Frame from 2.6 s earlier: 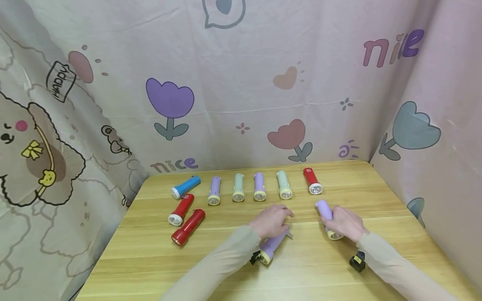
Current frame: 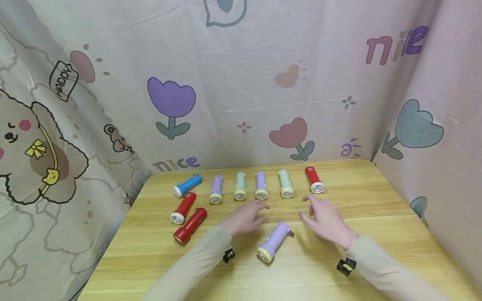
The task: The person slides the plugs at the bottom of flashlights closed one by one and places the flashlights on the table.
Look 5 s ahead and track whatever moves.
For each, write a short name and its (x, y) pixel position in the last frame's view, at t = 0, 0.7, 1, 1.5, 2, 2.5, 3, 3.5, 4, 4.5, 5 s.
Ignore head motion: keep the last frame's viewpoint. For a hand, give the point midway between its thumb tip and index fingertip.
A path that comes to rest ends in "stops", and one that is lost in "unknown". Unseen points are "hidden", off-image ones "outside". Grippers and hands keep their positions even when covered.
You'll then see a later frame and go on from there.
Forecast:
large lavender flashlight with yellow rim: (274, 242) (274, 242) (271, 244) (268, 240) (264, 240) (268, 235) (272, 229) (277, 224) (284, 218) stops
left hand: (265, 215) (251, 221) (250, 222) (246, 221) (240, 217) (240, 209) (243, 206) (246, 202) (250, 200) (255, 192) (264, 193)
right hand: (298, 209) (266, 231) (263, 233) (254, 236) (250, 244) (255, 240) (264, 230) (269, 218) (273, 213) stops

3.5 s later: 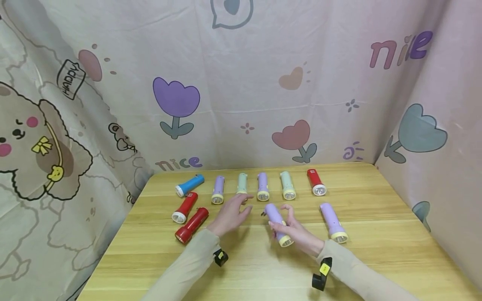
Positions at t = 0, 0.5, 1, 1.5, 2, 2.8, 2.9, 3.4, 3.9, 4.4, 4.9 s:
large lavender flashlight with yellow rim: (279, 225) (285, 219) (287, 218) (286, 218) (287, 215) (289, 212) (289, 212) (287, 214) stops
left hand: (248, 203) (252, 201) (257, 193) (266, 194) (269, 196) (273, 202) (273, 203) (272, 206) (271, 206) (272, 204) (269, 199)
right hand: (271, 219) (275, 214) (274, 215) (276, 215) (281, 213) (282, 211) (282, 211) (280, 213) (280, 214) (279, 215) (279, 211)

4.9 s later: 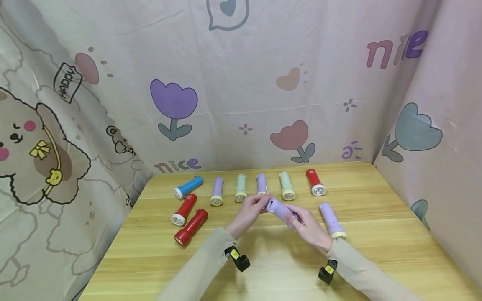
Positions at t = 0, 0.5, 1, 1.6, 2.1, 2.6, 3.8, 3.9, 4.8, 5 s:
left hand: (268, 199) (271, 208) (271, 212) (272, 213) (271, 213) (271, 212) (273, 208) (273, 208) (264, 203) (263, 204)
right hand: (278, 212) (280, 213) (280, 216) (280, 218) (279, 218) (278, 221) (277, 224) (277, 224) (282, 215) (284, 212)

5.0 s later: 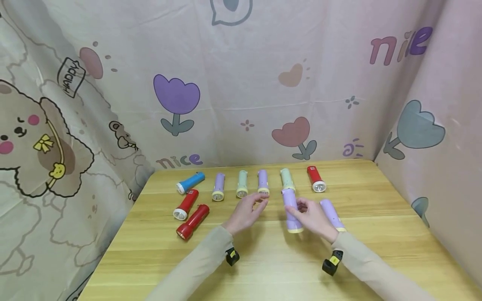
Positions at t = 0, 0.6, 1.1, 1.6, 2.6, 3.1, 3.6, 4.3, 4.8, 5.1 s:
large lavender flashlight with yellow rim: (292, 211) (295, 205) (298, 209) (296, 218) (296, 220) stops
left hand: (264, 200) (262, 204) (263, 209) (265, 213) (264, 212) (263, 211) (263, 211) (251, 208) (227, 202) (207, 202)
right hand: (285, 207) (289, 202) (290, 207) (290, 217) (291, 219) (291, 220) (290, 221) (290, 218) (283, 203) (267, 204)

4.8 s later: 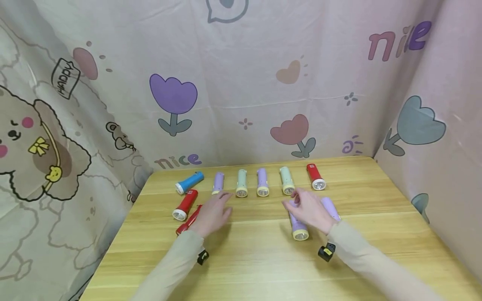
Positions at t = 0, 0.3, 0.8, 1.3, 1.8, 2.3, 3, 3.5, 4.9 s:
large all-red flashlight: (191, 221) (191, 221) (191, 221) (191, 221) (195, 220) (198, 223) (213, 216) (235, 205) (255, 200)
left hand: (227, 202) (206, 202) (194, 210) (195, 215) (196, 219) (197, 223) (213, 218) (238, 205) (254, 201)
right hand: (283, 202) (267, 203) (242, 206) (230, 209) (229, 213) (231, 214) (248, 205) (265, 188) (264, 189)

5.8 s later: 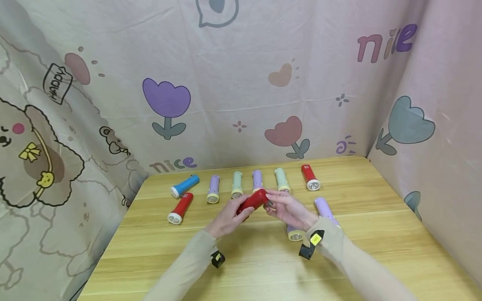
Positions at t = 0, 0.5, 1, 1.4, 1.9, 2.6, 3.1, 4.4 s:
large all-red flashlight: (251, 204) (253, 207) (254, 205) (254, 205) (254, 208) (254, 209) (257, 211) (259, 221)
left hand: (252, 206) (254, 208) (255, 206) (255, 207) (256, 209) (257, 210) (260, 212) (257, 218)
right hand: (258, 196) (260, 199) (261, 197) (263, 194) (262, 200) (261, 200) (262, 198) (286, 215)

